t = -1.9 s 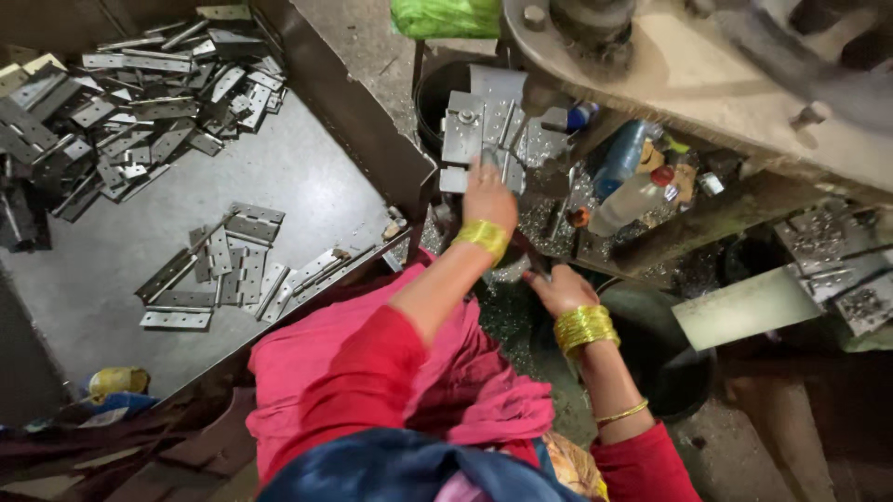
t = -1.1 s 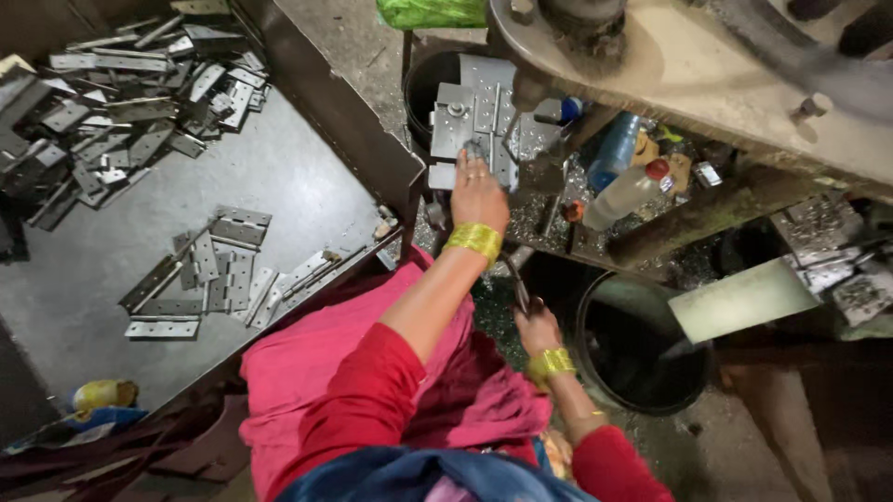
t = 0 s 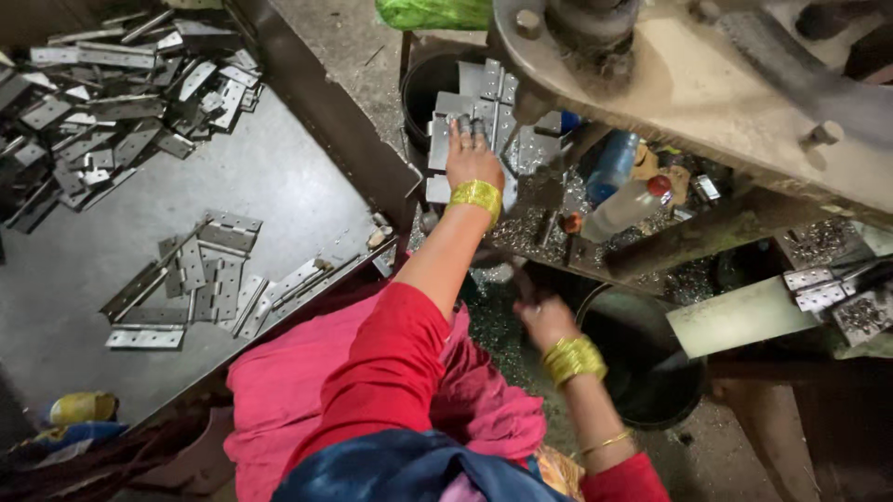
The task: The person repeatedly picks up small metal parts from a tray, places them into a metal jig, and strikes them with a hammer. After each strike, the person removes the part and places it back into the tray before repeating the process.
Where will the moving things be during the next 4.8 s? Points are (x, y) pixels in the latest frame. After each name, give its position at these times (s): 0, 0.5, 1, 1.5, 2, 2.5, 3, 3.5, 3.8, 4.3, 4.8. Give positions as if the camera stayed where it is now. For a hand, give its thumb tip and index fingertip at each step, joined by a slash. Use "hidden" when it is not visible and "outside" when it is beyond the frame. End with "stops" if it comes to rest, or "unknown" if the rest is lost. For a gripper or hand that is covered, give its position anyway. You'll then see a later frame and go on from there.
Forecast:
bent metal lever handle: (525, 284) (524, 270) (522, 267) (521, 260) (520, 291) (527, 276) (524, 290) (519, 300) (534, 277) (530, 276) (525, 282)
steel hinge: (491, 128) (491, 167) (500, 205) (487, 190) (487, 166) (486, 145) (491, 132) (494, 130) (450, 191) hidden hidden
steel hinge: (300, 282) (300, 282) (300, 282) (300, 282) (300, 282) (300, 282) (300, 282) (300, 282) (300, 282) (299, 256) (306, 263)
left hand: (488, 158)/(479, 145) (480, 197)/(476, 166) (488, 221)/(498, 210) (487, 211)/(475, 203) (488, 193)/(481, 183) (491, 177)/(483, 171) (498, 164)/(486, 148) (498, 158)/(488, 139) (441, 224)/(447, 199) (289, 265)/(286, 239) (290, 260)/(294, 249)
right hand: (508, 314)/(524, 315) (522, 279)/(540, 263) (519, 277)/(529, 265) (515, 271)/(534, 268) (514, 308)/(531, 306) (514, 312)/(528, 312) (515, 311)/(532, 305) (515, 305)/(531, 304) (518, 306)/(541, 308) (521, 301)/(544, 298) (515, 307)/(537, 304)

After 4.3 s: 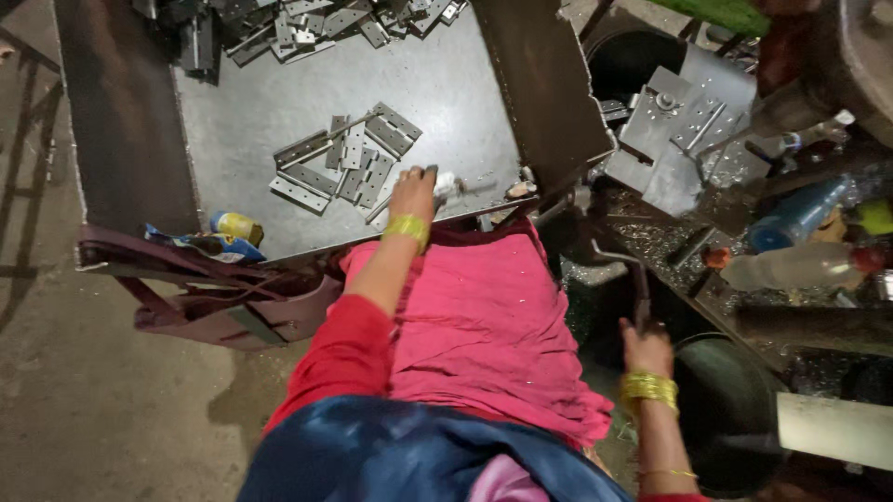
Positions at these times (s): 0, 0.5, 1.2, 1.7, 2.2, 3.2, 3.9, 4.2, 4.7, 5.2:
bent metal lever handle: (642, 297) (634, 301) (636, 300) (623, 307) (629, 302) (624, 305) (617, 310) (646, 291) (641, 292) (633, 294)
steel hinge: (440, 187) (445, 195) (659, 186) (663, 173) (671, 163) (680, 139) (680, 133) (664, 171) (673, 185) (659, 175)
left hand: (428, 191)/(435, 166) (433, 187)/(440, 179) (635, 223)/(629, 209) (653, 202)/(647, 187) (658, 195)/(650, 174) (661, 170)/(660, 153) (665, 161)/(665, 140) (639, 213)/(639, 175) (698, 196)/(686, 183) (659, 195)/(646, 180)
right hand: (623, 317)/(646, 324) (614, 320)/(635, 326) (624, 310)/(645, 314) (601, 320)/(620, 322) (600, 317)/(613, 334) (604, 320)/(617, 325) (600, 319)/(618, 323) (632, 315)/(653, 316) (625, 310)/(645, 302) (609, 306)/(628, 312)

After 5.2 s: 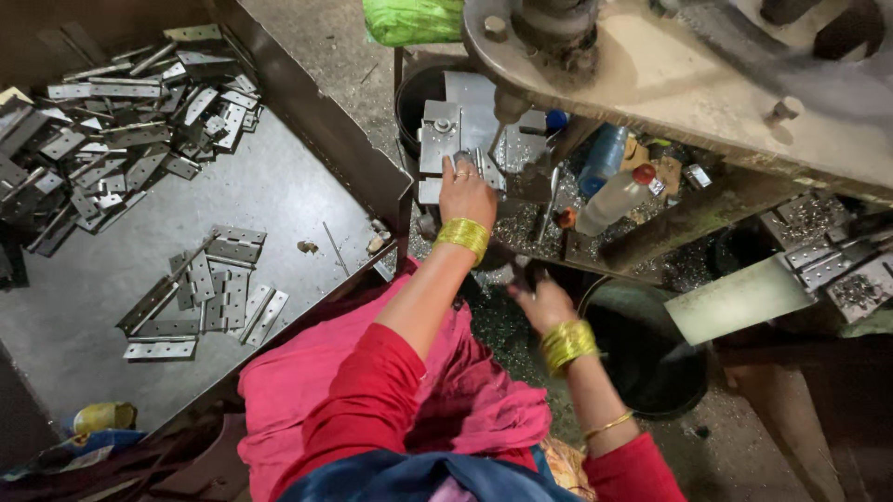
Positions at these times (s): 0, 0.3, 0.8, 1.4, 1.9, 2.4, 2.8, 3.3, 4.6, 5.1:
bent metal lever handle: (520, 273) (523, 274) (522, 265) (520, 293) (520, 285) (528, 243) (525, 240) (525, 241) (513, 295) (515, 287)
steel hinge: (480, 170) (480, 172) (480, 159) (479, 145) (481, 128) (474, 103) (474, 103) (474, 103) hidden hidden
steel hinge: (147, 305) (147, 305) (147, 305) (147, 305) (147, 305) (147, 305) (147, 305) (198, 291) (474, 180) (475, 162)
left hand: (488, 186)/(475, 178) (481, 194)/(471, 180) (490, 180)/(474, 171) (479, 167)/(476, 160) (487, 153)/(479, 139) (351, 252)/(353, 231) (281, 267)/(262, 263) (185, 294)/(190, 282) (476, 197)/(467, 185) (476, 192)/(468, 182)
right hand: (506, 294)/(526, 290) (516, 291)/(536, 293) (512, 297)/(535, 299) (514, 299)/(530, 294) (514, 306)/(533, 301) (539, 235)/(553, 226) (543, 232)/(554, 224) (539, 234)/(557, 227) (507, 303)/(521, 298) (505, 303)/(524, 302)

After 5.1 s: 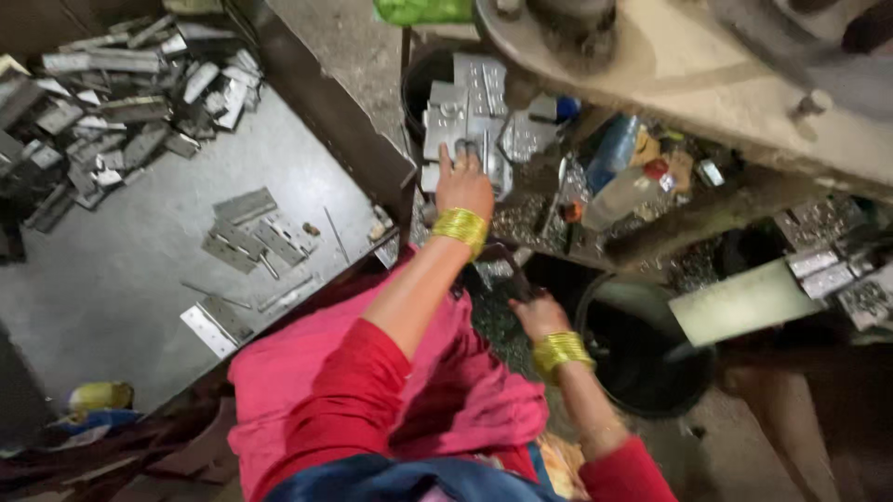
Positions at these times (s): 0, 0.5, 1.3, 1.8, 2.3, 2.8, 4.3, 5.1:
bent metal lever handle: (519, 280) (525, 265) (523, 267) (521, 246) (528, 245) (520, 244) (522, 289) (536, 244)
steel hinge: (484, 151) (485, 134) (484, 121) (486, 153) (502, 176) (488, 169) (486, 117) hidden
steel hinge: (216, 325) (216, 325) (216, 325) (216, 325) (216, 325) (216, 325) (216, 325) (223, 308)
left hand: (483, 182)/(475, 171) (484, 162)/(477, 157) (480, 154)/(476, 140) (476, 188)/(472, 174) (516, 169)/(525, 160) (488, 182)/(480, 174) (504, 152)/(487, 132) (219, 295)/(200, 285)
right hand: (508, 296)/(528, 295) (514, 296)/(529, 294) (513, 296)/(528, 292) (530, 245)/(568, 217) (529, 234)/(552, 217) (516, 255)/(537, 251) (523, 296)/(535, 289) (551, 217)/(566, 211)

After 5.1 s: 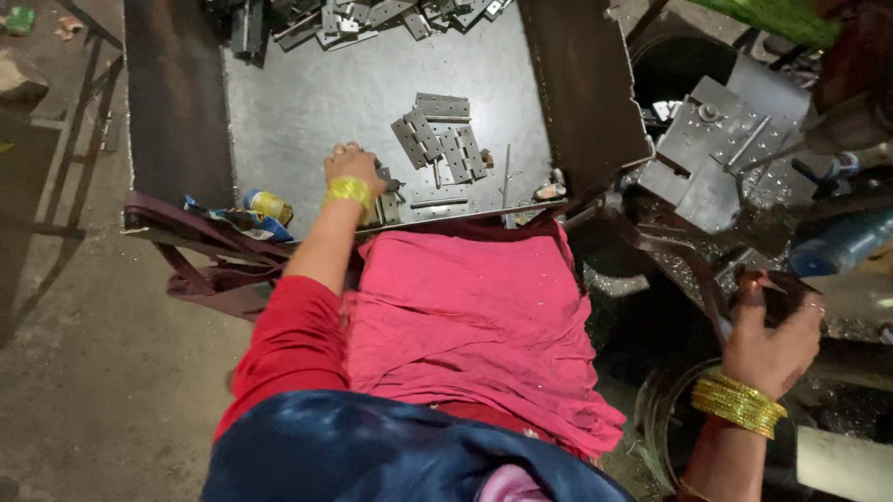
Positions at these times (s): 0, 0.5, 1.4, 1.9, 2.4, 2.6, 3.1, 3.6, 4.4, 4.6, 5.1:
bent metal lever handle: (713, 304) (684, 310) (681, 299) (684, 305) (673, 300) (654, 315) (636, 330) (640, 327) (706, 307) (707, 302) (678, 293)
steel hinge: (382, 198) (668, 205) (719, 193) (716, 197) (712, 200) (712, 188) (722, 175) (727, 159) (709, 226) (776, 205) (709, 197)
left hand: (380, 184)/(369, 166) (627, 194)/(636, 174) (712, 238)/(706, 195) (641, 191)/(659, 172) (692, 225)/(682, 192) (690, 218)/(673, 200) (692, 206)/(691, 177) (694, 190)/(692, 170) (665, 247)/(680, 239) (769, 211)/(774, 212) (693, 225)/(674, 214)
right hand: (753, 288)/(775, 291) (698, 311)/(727, 311) (672, 307)/(693, 304) (671, 306)/(683, 306) (664, 309)/(680, 303) (631, 329)/(651, 325) (636, 330)/(653, 332) (626, 334)/(646, 336) (716, 304)/(802, 303) (712, 300)/(788, 300) (667, 303)/(703, 300)

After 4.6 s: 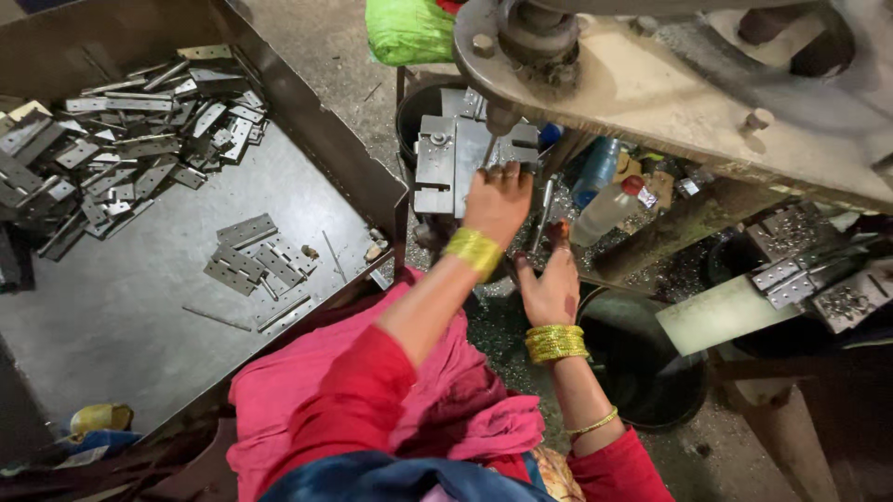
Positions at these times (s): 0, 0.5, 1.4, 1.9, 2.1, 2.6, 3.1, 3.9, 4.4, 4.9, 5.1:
bent metal lever handle: (518, 259) (508, 265) (521, 287) (518, 288) (516, 304) (519, 257) (512, 264) (511, 271) (518, 290) (515, 287) (512, 304)
steel hinge: (508, 170) (474, 187) (471, 156) (473, 148) (473, 144) hidden hidden hidden hidden hidden hidden
steel hinge: (282, 261) (282, 261) (282, 261) (282, 261) (282, 261) (281, 254) (302, 271) (475, 187) (474, 174) (473, 159) (470, 158)
left hand: (514, 175)/(521, 174) (483, 211)/(469, 210) (478, 189)/(468, 184) (475, 173)/(468, 161) (480, 175)/(472, 163) (289, 248)/(266, 230) (310, 263)/(310, 261) (474, 213)/(466, 215) (475, 205)/(466, 194) (472, 183)/(463, 170) (472, 188)/(466, 170)
right hand: (518, 256)/(562, 227) (502, 276)/(528, 259) (504, 313)/(523, 303) (509, 312)/(527, 311) (504, 316)/(521, 313) (542, 228)/(585, 207) (519, 269)/(557, 256) (497, 289)/(517, 276) (502, 312)/(522, 307) (506, 310)/(529, 310) (500, 317)/(520, 306)

